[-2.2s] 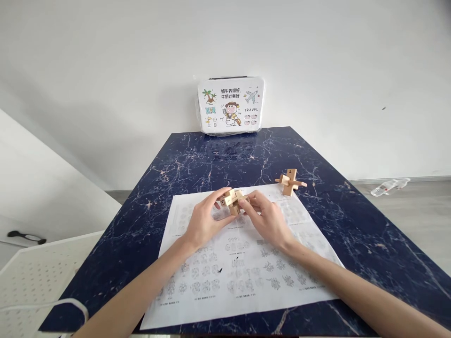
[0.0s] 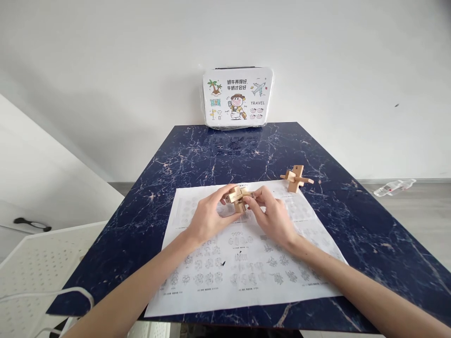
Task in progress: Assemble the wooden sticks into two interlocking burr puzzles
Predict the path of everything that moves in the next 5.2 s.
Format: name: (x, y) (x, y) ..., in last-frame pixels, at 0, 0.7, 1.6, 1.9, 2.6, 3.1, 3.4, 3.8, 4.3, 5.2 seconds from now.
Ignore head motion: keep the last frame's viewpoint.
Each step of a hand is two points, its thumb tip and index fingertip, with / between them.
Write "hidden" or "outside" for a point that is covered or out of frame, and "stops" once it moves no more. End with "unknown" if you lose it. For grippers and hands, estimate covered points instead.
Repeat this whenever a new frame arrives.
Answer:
light wooden six-piece burr puzzle: (237, 197) (238, 197) (238, 198) (237, 199) (239, 198) (241, 198) (254, 180) (280, 177) stops
left hand: (242, 213)/(237, 186) (242, 212)/(236, 186) (241, 213)/(236, 187) (242, 214)/(239, 189) (247, 216)/(240, 186) (247, 219)/(243, 188) (234, 193)/(228, 176) (237, 195)/(234, 190) (243, 205)/(242, 206) (243, 204)/(242, 207)
right hand: (246, 197)/(252, 204) (246, 194)/(252, 203) (245, 196)/(252, 204) (243, 198)/(250, 207) (247, 195)/(245, 198) (247, 192)/(248, 210) (257, 180)/(255, 194) (254, 184)/(252, 184) (237, 201)/(241, 212) (237, 200)/(239, 210)

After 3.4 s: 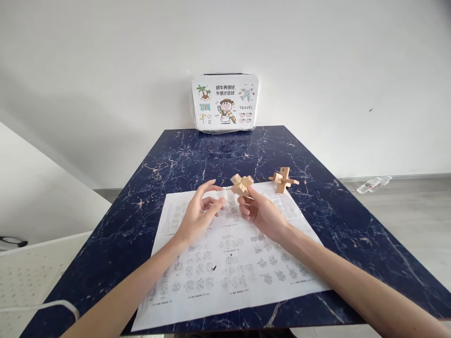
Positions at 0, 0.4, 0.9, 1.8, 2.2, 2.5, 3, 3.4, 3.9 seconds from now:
light wooden six-piece burr puzzle: (242, 185) (267, 181) stops
darker wooden cross-shaped burr puzzle: (283, 180) (283, 180) (283, 180) (283, 180) (283, 180) (283, 180) (283, 180) (282, 180) (289, 173)
left hand: (223, 198)/(218, 181) (226, 200)/(224, 194) (232, 210)/(232, 211) stops
right hand: (245, 185)/(244, 198) (242, 188)/(241, 188) (226, 206)/(230, 216) (226, 205)/(229, 215) (228, 204)/(230, 215) (239, 190)/(240, 206) (308, 148)/(302, 165) (281, 166)/(283, 160) (290, 157)/(288, 158)

